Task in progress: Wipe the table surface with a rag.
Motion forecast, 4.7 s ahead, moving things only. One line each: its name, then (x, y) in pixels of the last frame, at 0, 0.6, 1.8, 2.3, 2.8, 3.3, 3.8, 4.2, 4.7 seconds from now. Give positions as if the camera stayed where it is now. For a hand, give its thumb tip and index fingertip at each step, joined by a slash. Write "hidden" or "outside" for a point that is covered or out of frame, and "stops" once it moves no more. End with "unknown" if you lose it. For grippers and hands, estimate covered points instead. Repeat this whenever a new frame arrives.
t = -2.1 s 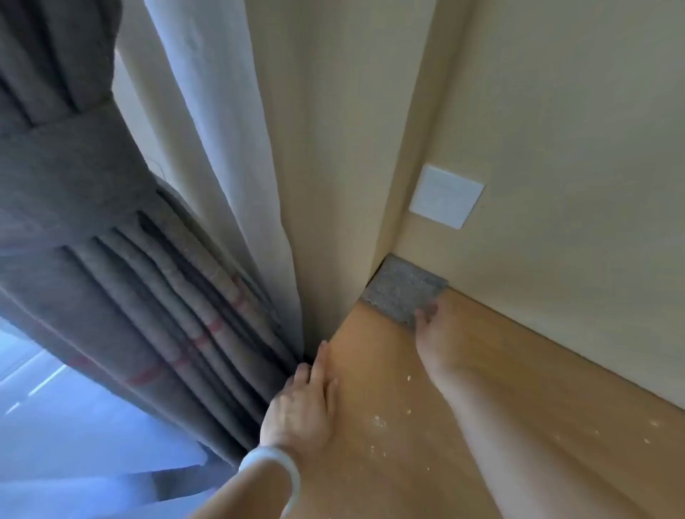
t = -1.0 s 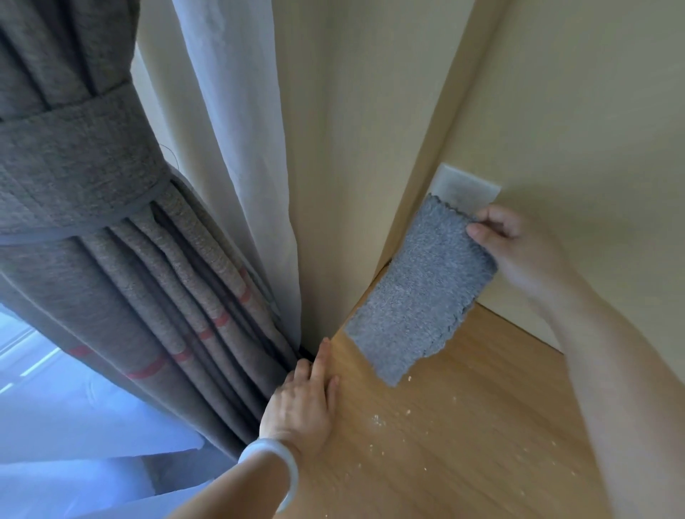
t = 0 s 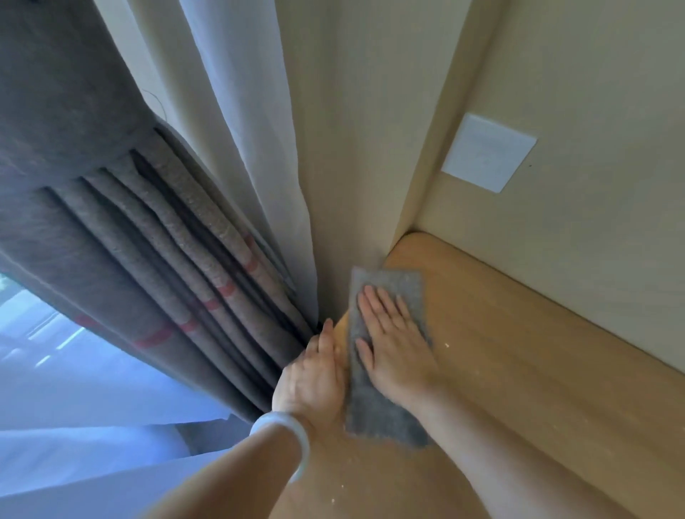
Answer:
gray cleaning rag: (387, 356) (491, 385) (331, 470) (337, 464) (353, 459) (344, 454) (285, 491) outside outside
left hand: (338, 345)/(325, 313) (338, 345)/(327, 319) (284, 415)/(283, 378) (284, 417)/(287, 402) (285, 417)/(285, 393) (285, 417)/(286, 388) (235, 456)/(263, 449) (209, 444)/(255, 448) (299, 481)/(293, 422)
right hand: (359, 338)/(366, 297) (472, 351)/(489, 316) (297, 444)/(305, 391) (301, 441)/(303, 385) (323, 429)/(336, 379) (320, 419)/(336, 373) (262, 447)/(282, 396) (230, 501)/(269, 442) outside/(377, 483)

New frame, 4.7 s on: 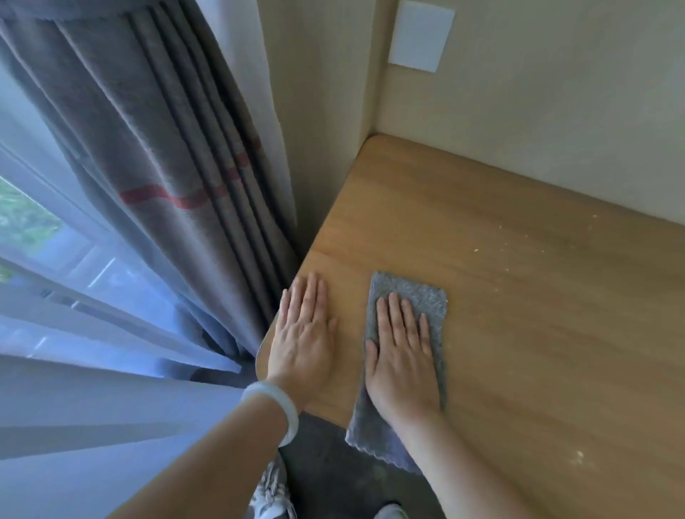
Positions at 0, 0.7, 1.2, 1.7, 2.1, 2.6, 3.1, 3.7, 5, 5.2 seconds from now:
gray cleaning rag: (401, 369) (428, 388) (444, 400) (450, 406) (472, 384) (530, 342) (479, 312) (476, 253) (584, 313) (565, 294)
left hand: (331, 313)/(314, 274) (405, 300)/(410, 268) (406, 301)/(409, 270) (409, 304)/(410, 271) (403, 299)/(410, 268) (398, 309)/(406, 276) (437, 227)/(439, 203) (437, 218)/(443, 193) (513, 223)/(511, 197) (511, 221)/(506, 194)
right hand: (372, 338)/(388, 301) (405, 356)/(423, 320) (413, 372)/(425, 334) (416, 385)/(422, 346) (446, 346)/(462, 313) (516, 308)/(543, 288) (448, 289)/(452, 263) (456, 227)/(462, 204) (576, 278)/(597, 267) (540, 266)/(546, 242)

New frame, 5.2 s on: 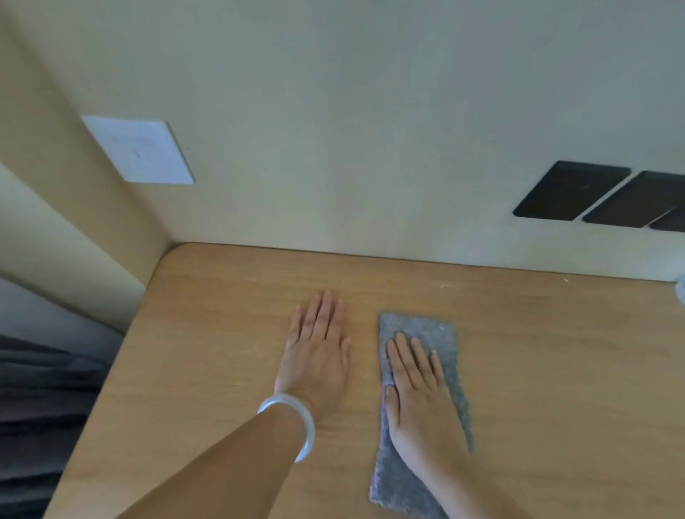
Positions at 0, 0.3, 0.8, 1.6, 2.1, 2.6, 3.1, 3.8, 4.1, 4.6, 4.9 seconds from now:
gray cleaning rag: (421, 415) (386, 322) (382, 352) (498, 383) (413, 426) (456, 477) outside outside outside outside outside
left hand: (344, 334)/(336, 295) (341, 333)/(331, 294) (343, 333)/(334, 296) (341, 335)/(332, 299) (352, 411)/(345, 361) (352, 412)/(346, 364) (352, 414)/(346, 365) (351, 408)/(347, 364) (364, 445)/(350, 396) outside/(414, 477) outside/(414, 482)
right hand: (388, 382)/(392, 343) (360, 299)/(355, 272) (353, 325)/(362, 291) (480, 346)/(502, 320) (394, 388)/(421, 356) (443, 433)/(480, 409) (433, 492)/(477, 469) outside outside outside outside

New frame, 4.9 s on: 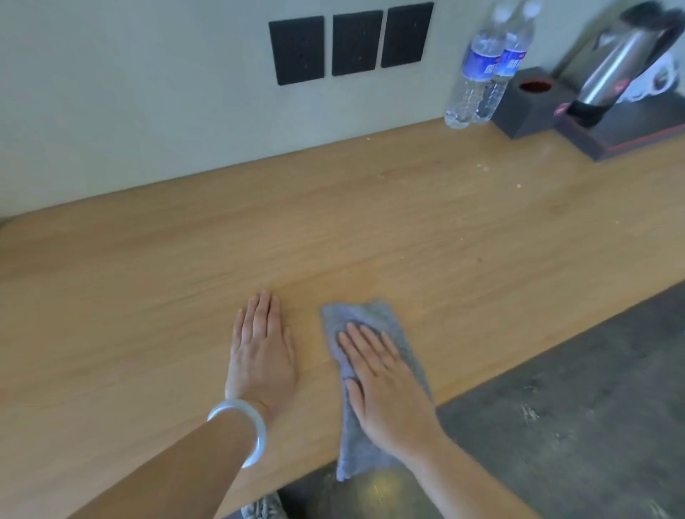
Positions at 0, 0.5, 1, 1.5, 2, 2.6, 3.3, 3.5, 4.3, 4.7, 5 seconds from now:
gray cleaning rag: (378, 385) (348, 390) (337, 375) (412, 275) (396, 276) (370, 256) (358, 194) (383, 202) (405, 186) (408, 240) (418, 252)
left hand: (282, 327)/(270, 297) (285, 326)/(271, 299) (283, 326)/(270, 299) (293, 316)/(277, 307) (325, 229)/(317, 213) (320, 234)/(316, 219) (318, 236)/(311, 216) (318, 235)/(312, 217) (318, 237)/(311, 216) (319, 226)/(311, 214) (320, 226)/(311, 215)
right hand: (349, 371)/(350, 330) (314, 375)/(320, 332) (305, 360)/(309, 315) (394, 254)/(406, 227) (370, 266)/(373, 240) (345, 253)/(349, 222) (339, 179)/(336, 162) (365, 184)/(369, 165) (393, 160)/(404, 146) (397, 221)/(393, 199) (409, 231)/(423, 207)

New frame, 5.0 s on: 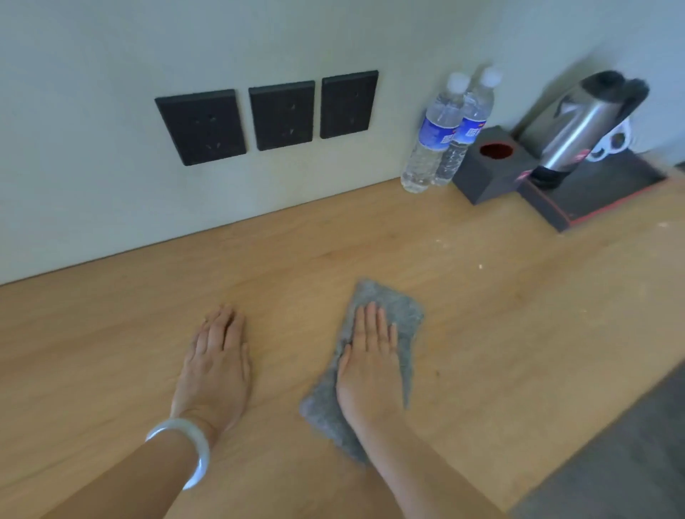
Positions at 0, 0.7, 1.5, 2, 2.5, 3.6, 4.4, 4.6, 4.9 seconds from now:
gray cleaning rag: (365, 369) (479, 341) (458, 390) (584, 398) (537, 372) (452, 335) (403, 264) (466, 267) (409, 255)
left hand: (242, 343)/(235, 318) (350, 322)/(334, 292) (363, 323)/(346, 294) (439, 350)/(430, 318) (435, 349)/(434, 314) (430, 350)/(423, 318) (362, 250)/(350, 227) stops
right hand: (354, 341)/(372, 307) (471, 316)/(491, 294) (443, 361)/(465, 331) (571, 377)/(578, 345) (519, 347)/(524, 316) (431, 319)/(425, 287) (383, 250)/(375, 225) (451, 249)/(457, 228) (387, 244)/(379, 220)

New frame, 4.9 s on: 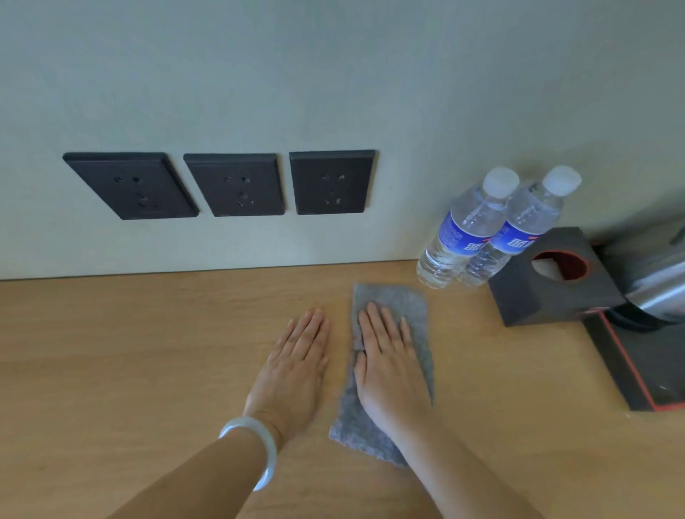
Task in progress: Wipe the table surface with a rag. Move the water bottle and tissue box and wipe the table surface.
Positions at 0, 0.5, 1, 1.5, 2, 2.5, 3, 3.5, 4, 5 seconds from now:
gray cleaning rag: (386, 372) (363, 416) (411, 436) (447, 352) (455, 416) (491, 405) (482, 389) (463, 383) (444, 363) (459, 355)
water bottle with blue label: (464, 231) (464, 231) (464, 231) (464, 231) (464, 231) (464, 231) (464, 231) (464, 231) (414, 233) (332, 246)
left hand: (322, 353)/(323, 317) (315, 357)/(319, 321) (318, 356)/(320, 322) (320, 355)/(322, 318) (390, 354)/(384, 323) (393, 352)/(388, 316) (393, 353)/(388, 318) (462, 282)/(433, 243) (444, 244)/(405, 227) (439, 298)/(418, 271)
right hand: (362, 350)/(367, 313) (333, 400)/(339, 354) (380, 417)/(402, 371) (434, 318)/(476, 297) (447, 378)/(460, 352) (485, 373)/(516, 352) (473, 357)/(496, 327) (448, 360)/(459, 328) (423, 342)/(434, 307) (445, 322)/(459, 305)

